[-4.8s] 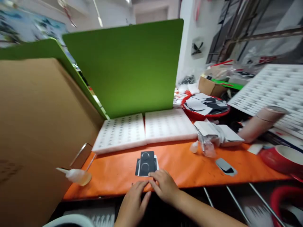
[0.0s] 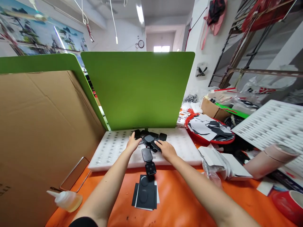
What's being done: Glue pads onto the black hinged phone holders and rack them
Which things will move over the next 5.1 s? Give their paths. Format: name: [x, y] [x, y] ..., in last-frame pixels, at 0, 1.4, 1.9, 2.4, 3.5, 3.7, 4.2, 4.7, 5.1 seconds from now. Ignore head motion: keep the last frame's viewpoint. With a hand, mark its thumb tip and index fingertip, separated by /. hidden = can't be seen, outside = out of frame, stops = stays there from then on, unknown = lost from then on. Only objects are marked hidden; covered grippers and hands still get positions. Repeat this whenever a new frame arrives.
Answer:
black hinged phone holder: [149, 162] [170, 198] [163, 198] [162, 203] [166, 212] [166, 208] [163, 205] [162, 199] [162, 206]
thin metal rod tool: hidden hidden hidden [175, 184] [184, 217] [170, 201] hidden hidden hidden
left hand: [142, 139]/[136, 132] [172, 197]/[171, 196] [160, 201]/[161, 198] [168, 207]/[166, 202] [171, 221]/[170, 205] outside/[167, 198] outside/[167, 198] [165, 219]/[163, 192] outside/[163, 195]
right hand: [163, 149]/[155, 143] [172, 183]/[168, 188] [168, 186]/[166, 186] [176, 191]/[171, 189] [188, 225]/[182, 225] [171, 199]/[170, 204] [164, 198]/[164, 204] [161, 204]/[163, 207] [162, 192]/[162, 205]

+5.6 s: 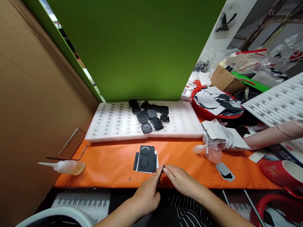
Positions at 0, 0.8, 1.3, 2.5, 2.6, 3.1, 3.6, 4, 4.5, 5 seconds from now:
black hinged phone holder: [161, 174] [159, 168] [161, 170] [174, 168] [174, 168] [171, 161] [172, 162] [173, 161] [175, 160] [169, 158]
small stack of dark pad sheets with rings: [146, 160] [146, 160] [146, 160] [146, 160] [146, 160] [149, 160] [149, 162] [149, 163] [141, 156] [126, 126]
thin metal rod tool: hidden hidden [172, 176] [178, 165] [179, 172] [176, 158] [178, 161] [179, 162] [178, 163] [170, 162]
left hand: [156, 193]/[162, 167] [157, 172]/[162, 162] [156, 177]/[165, 165] [169, 161]/[170, 161] [170, 159]/[170, 157] [147, 165]/[140, 154] [146, 166]/[139, 159] [144, 169]/[138, 162] [136, 157]/[134, 157] [122, 126]/[117, 120]
right hand: [164, 168]/[164, 177] [161, 163]/[165, 173] [163, 162]/[165, 170] [175, 166]/[176, 171] [173, 172]/[176, 176] [172, 161]/[173, 160] [174, 160]/[173, 160] [174, 162]/[174, 159] [174, 163]/[173, 159] [168, 163]/[167, 156]

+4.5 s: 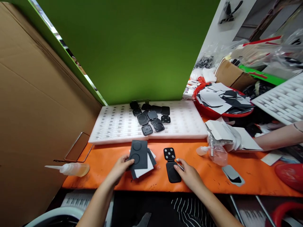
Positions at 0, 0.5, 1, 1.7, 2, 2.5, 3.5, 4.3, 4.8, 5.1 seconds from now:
black hinged phone holder: [172, 165] [165, 162] [166, 155] stops
black hinged phone holder: [145, 125] [145, 125] [146, 128] [160, 170] [156, 163] [163, 167] [161, 170] [161, 169] [160, 170] [163, 173]
small stack of dark pad sheets with rings: [141, 159] [126, 129] stops
thin metal rod tool: [179, 165] [171, 164] [178, 162] [175, 172] [170, 167] hidden hidden [167, 167] [170, 172] [173, 176]
left hand: [135, 160]/[134, 159] [122, 129]/[117, 123] [143, 131]/[139, 125] [158, 153]/[153, 147] [161, 163]/[160, 159] [162, 178]/[165, 160] [166, 182]/[167, 162] [164, 170]/[165, 165] [156, 176]/[166, 163] [156, 180]/[169, 167]
right hand: [176, 165]/[175, 161] [169, 165]/[168, 158] [177, 161]/[173, 164] [169, 169]/[169, 176] [169, 166]/[165, 171] [165, 166]/[165, 167] [160, 169]/[163, 176] [168, 163]/[166, 171] [166, 162]/[170, 172] [166, 164]/[168, 172]

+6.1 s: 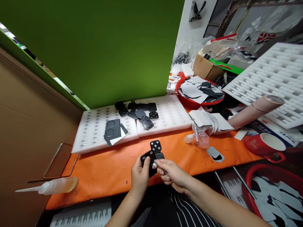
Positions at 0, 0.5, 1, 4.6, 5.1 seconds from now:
black hinged phone holder: [149, 162] [152, 166] [157, 161] [156, 155] [156, 155]
thin metal rod tool: [156, 165] [163, 169] [169, 162] [178, 152] [178, 152]
thick stack of white-backed black pads: hidden hidden hidden [202, 88] [164, 124]
left hand: [149, 157]/[150, 158] [153, 172]/[157, 164] [153, 149]/[153, 149] unknown
right hand: [155, 159]/[154, 168] [157, 158]/[159, 165] [162, 163]/[166, 165] [202, 91]/[203, 91] [176, 121]/[174, 117]

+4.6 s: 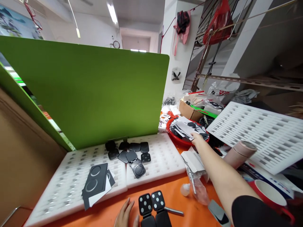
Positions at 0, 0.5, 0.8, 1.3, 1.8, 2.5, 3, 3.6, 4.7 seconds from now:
thick stack of white-backed black pads: [188, 129] [157, 172] [136, 211] [122, 215] [121, 220] [128, 214] [121, 217] [114, 225] [112, 221]
right hand: [189, 133]/[190, 132] [168, 169]/[166, 164] [145, 199]/[147, 187] [132, 200]/[133, 192] outside outside outside [129, 199]/[126, 197] [125, 195]/[124, 196]

